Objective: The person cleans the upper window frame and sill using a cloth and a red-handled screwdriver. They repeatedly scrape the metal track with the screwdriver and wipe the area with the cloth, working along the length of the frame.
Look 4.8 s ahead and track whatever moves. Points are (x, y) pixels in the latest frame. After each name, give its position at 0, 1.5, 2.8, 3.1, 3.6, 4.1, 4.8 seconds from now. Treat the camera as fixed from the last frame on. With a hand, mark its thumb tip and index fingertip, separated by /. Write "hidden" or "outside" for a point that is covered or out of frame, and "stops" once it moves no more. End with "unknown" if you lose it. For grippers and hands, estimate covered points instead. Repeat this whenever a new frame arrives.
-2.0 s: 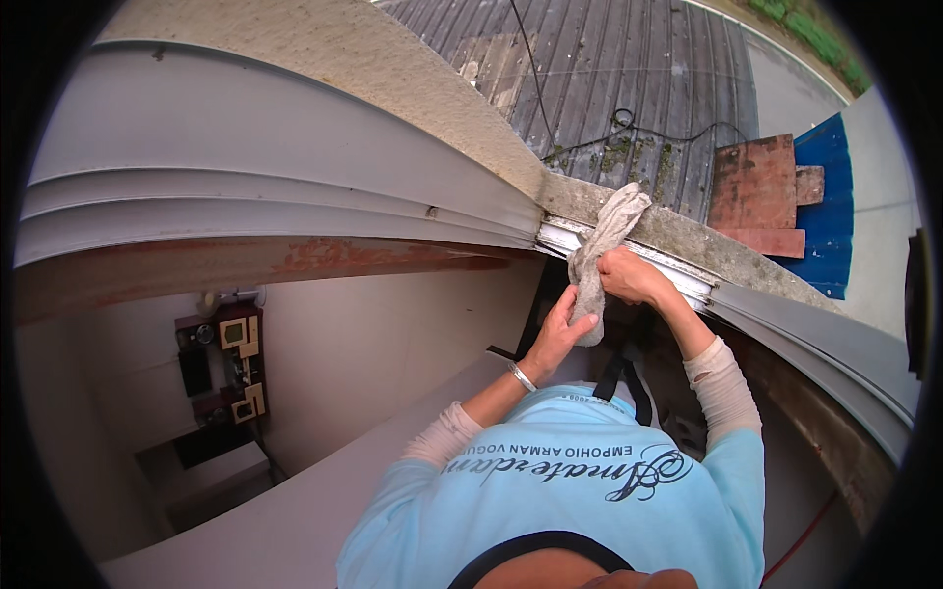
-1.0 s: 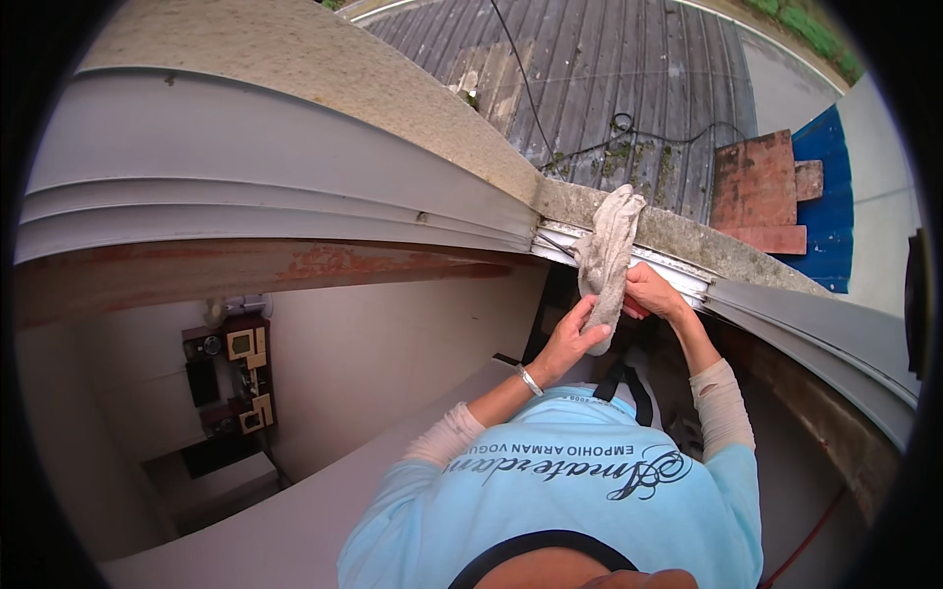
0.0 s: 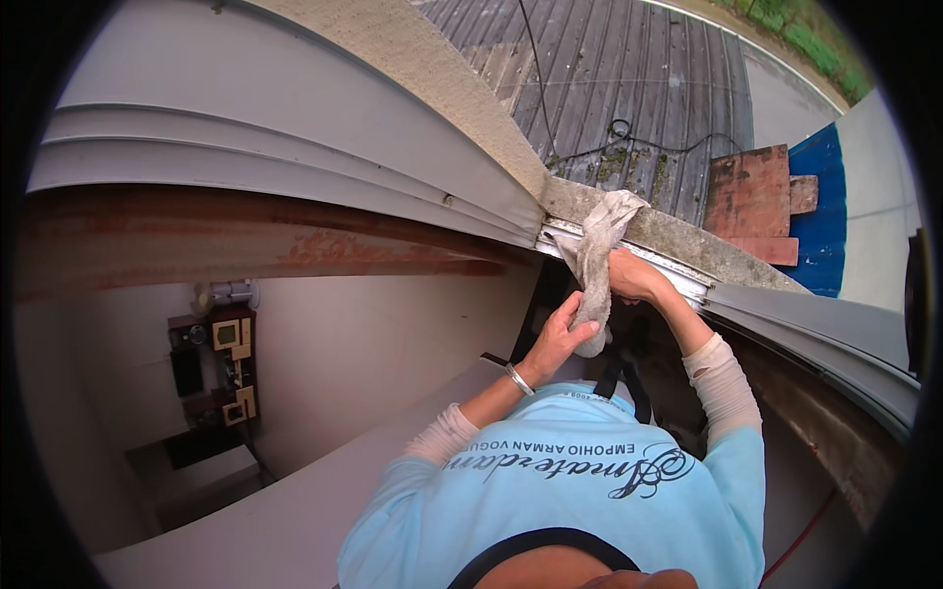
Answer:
dirty off-white cloth: (597, 262) (580, 262) (607, 256) (606, 255) (612, 266) (617, 276) (561, 305)
red-handled screwdriver: hidden hidden hidden hidden hidden (629, 255) (632, 290)
left hand: (597, 326)/(599, 297) (574, 323)/(577, 301) (613, 315)/(611, 287) (611, 314)/(608, 288) (614, 323)/(614, 299) (620, 341)/(623, 318) (515, 329)/(517, 293)
right hand: (600, 274)/(605, 284) (588, 282)/(593, 281) (600, 253)/(599, 233) (606, 241)/(614, 230) (626, 250)/(631, 239) (620, 272)/(625, 278) (646, 292)/(649, 317)

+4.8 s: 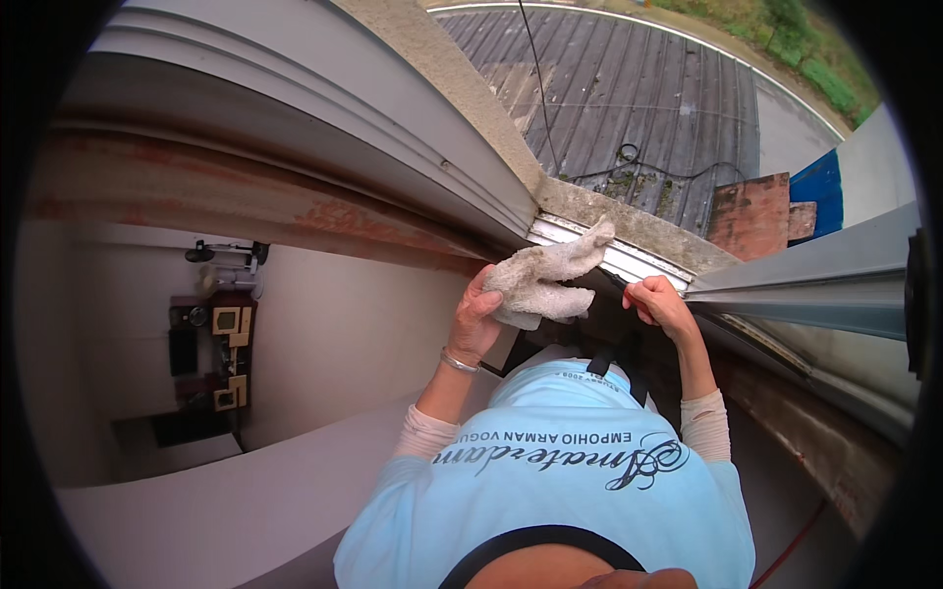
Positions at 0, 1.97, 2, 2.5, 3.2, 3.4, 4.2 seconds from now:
dirty off-white cloth: (542, 277) (532, 268) (532, 268) (531, 260) (526, 272) (526, 275) (542, 242)
red-handled screwdriver: (614, 280) (573, 248) (572, 248) (541, 253) (592, 252) (613, 266) (567, 239)
left hand: (498, 295)/(502, 263) (520, 279)/(505, 258) (520, 280)/(505, 258) (533, 284)/(515, 264) (498, 278)/(503, 269) (493, 286)/(516, 282) (549, 258)/(536, 236)
right hand: (628, 282)/(630, 306) (584, 270)/(589, 274) (580, 274)/(586, 277) (539, 286)/(541, 285) (598, 271)/(602, 284) (621, 283)/(622, 301) (570, 265)/(576, 269)

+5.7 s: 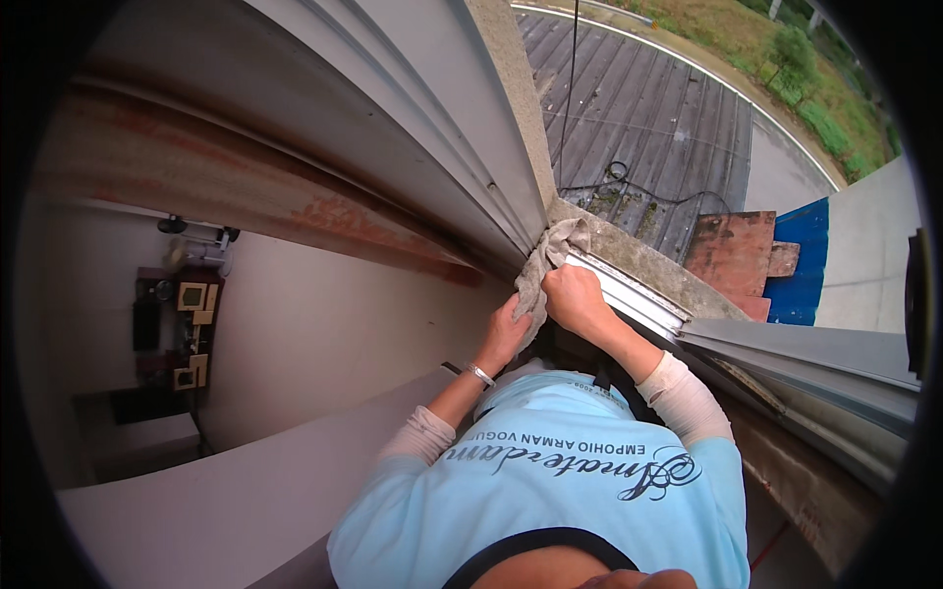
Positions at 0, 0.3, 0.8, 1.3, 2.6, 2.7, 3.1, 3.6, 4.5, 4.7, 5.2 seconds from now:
dirty off-white cloth: (539, 268) (559, 260) (560, 275) (555, 260) (657, 300) (664, 295) (676, 297) (590, 267) (654, 338) (658, 336) (605, 328)
red-handled screwdriver: hidden (578, 270) (580, 262) (575, 280) (678, 353) (681, 357) (691, 390) (674, 365) (691, 403) (694, 396) (683, 356)
left hand: (529, 313)/(527, 295) (570, 321)/(577, 302) (554, 323)/(560, 303) (554, 314)/(560, 299) (638, 316)/(655, 290) (648, 324)/(664, 301) (666, 323)/(678, 311) (567, 267)/(572, 263) (654, 343)/(670, 326) (643, 345)/(660, 326) (660, 349)/(666, 333)
right hand: (556, 294)/(556, 292) (589, 293)/(593, 292) (590, 287)/(593, 286) (575, 270)/(581, 271) (677, 380)/(677, 386) (681, 387)/(681, 393) (686, 408)/(685, 422) (671, 384)/(678, 402) (686, 421)/(687, 433) (688, 417)/(690, 425) (691, 374)/(691, 376)

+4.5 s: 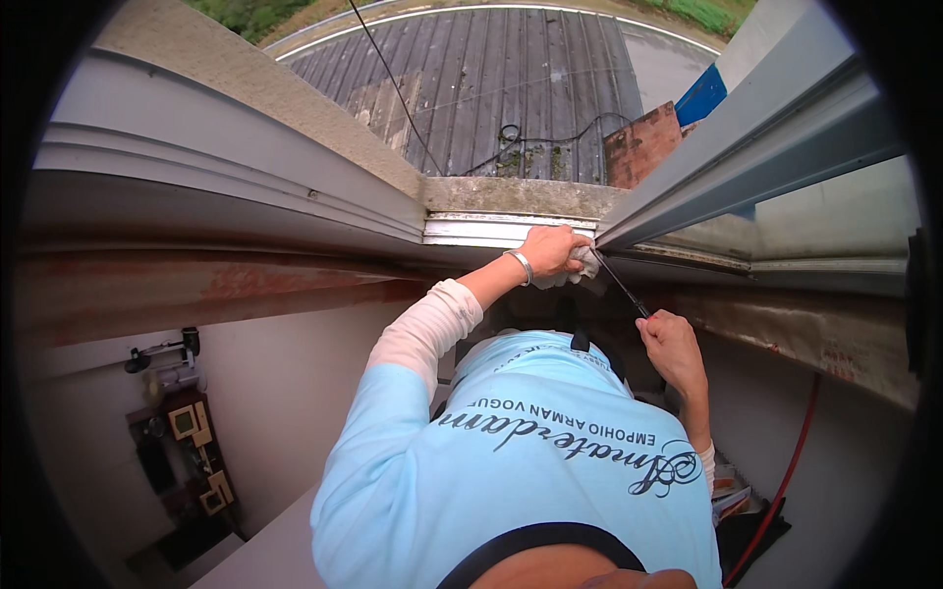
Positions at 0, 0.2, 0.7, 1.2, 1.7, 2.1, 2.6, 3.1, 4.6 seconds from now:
dirty off-white cloth: (578, 262) (580, 258) (527, 275) (497, 244) (458, 271) (492, 257) (476, 258) (478, 254) (485, 254)
red-handled screwdriver: (637, 303) (637, 296) (604, 263) (543, 253) (478, 251) (510, 242) (512, 250) (486, 254) (473, 220)
left hand: (579, 266)/(588, 243) (569, 272)/(577, 248) (589, 269)/(587, 252) (507, 253)/(502, 246) (459, 273)/(434, 244) (483, 244)/(468, 224) (455, 264)/(464, 259) (468, 271)/(461, 266) (490, 278)/(491, 270)
right hand: (640, 323)/(649, 335) (640, 319)/(648, 326) (621, 276)/(622, 278) (561, 266)/(569, 271) (487, 250)/(496, 261) (520, 237)/(520, 262) (525, 256)/(542, 261) (501, 271)/(508, 272) (493, 210)/(500, 214)

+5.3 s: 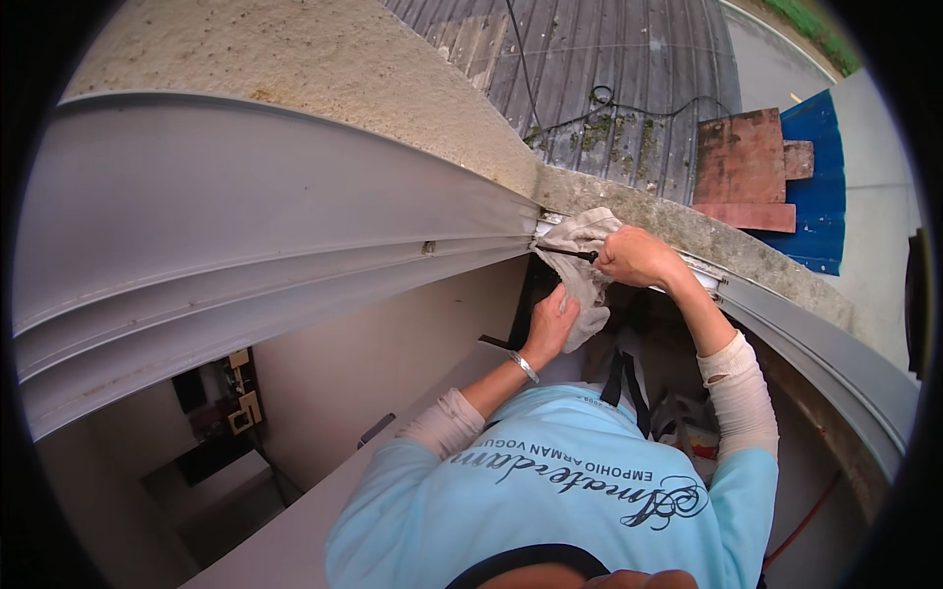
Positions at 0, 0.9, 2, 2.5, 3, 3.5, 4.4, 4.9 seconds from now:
dirty off-white cloth: (579, 268) (598, 256) (610, 224) (607, 228) (634, 298) (621, 241) (668, 254) (680, 222)
red-handled screwdriver: (586, 256) (619, 276) (624, 241) (641, 242) (683, 259) (756, 337) (717, 339) (692, 281)
left hand: (576, 299)/(571, 297) (603, 302)/(588, 304) (613, 270)/(606, 268) (615, 271)/(603, 270) (643, 291)/(643, 253) (642, 143)/(646, 139) (632, 235)/(641, 229) (660, 264)/(672, 238)
right hand: (608, 267)/(614, 269) (629, 288)/(651, 302) (630, 243)/(648, 241) (651, 246)/(666, 241) (695, 282)/(711, 293) (743, 365)/(743, 380) (710, 376)/(711, 377) (650, 289)/(662, 290)

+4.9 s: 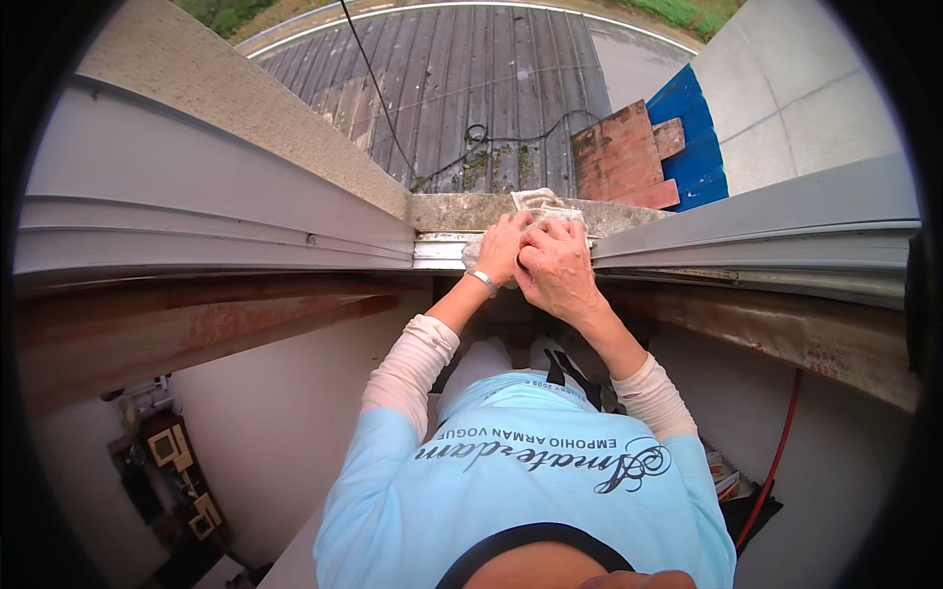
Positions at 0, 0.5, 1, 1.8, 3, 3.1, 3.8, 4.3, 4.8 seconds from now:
dirty off-white cloth: (539, 211) (500, 259) (511, 259) (445, 237) (484, 240) (481, 241) (463, 244) (426, 214) (438, 224)
red-handled screwdriver: (558, 251) (515, 213) (551, 201) (506, 292) (584, 230) (580, 217) (544, 184) (486, 239) (474, 242)
left hand: (531, 252)/(536, 227) (575, 248)/(577, 230) (592, 245)/(591, 228) (507, 266)/(509, 252) (584, 238)/(584, 227) (571, 235)/(571, 224) (538, 224)/(538, 217) (449, 243)/(460, 215) (440, 265)/(427, 234)
right hand: (516, 265)/(527, 263) (505, 213)/(521, 213) (536, 199)/(553, 204) (490, 287)/(502, 290) (566, 234)/(575, 241) (558, 222)/(569, 231) (518, 189)/(529, 199) (502, 243)/(496, 244) (489, 251)/(502, 255)

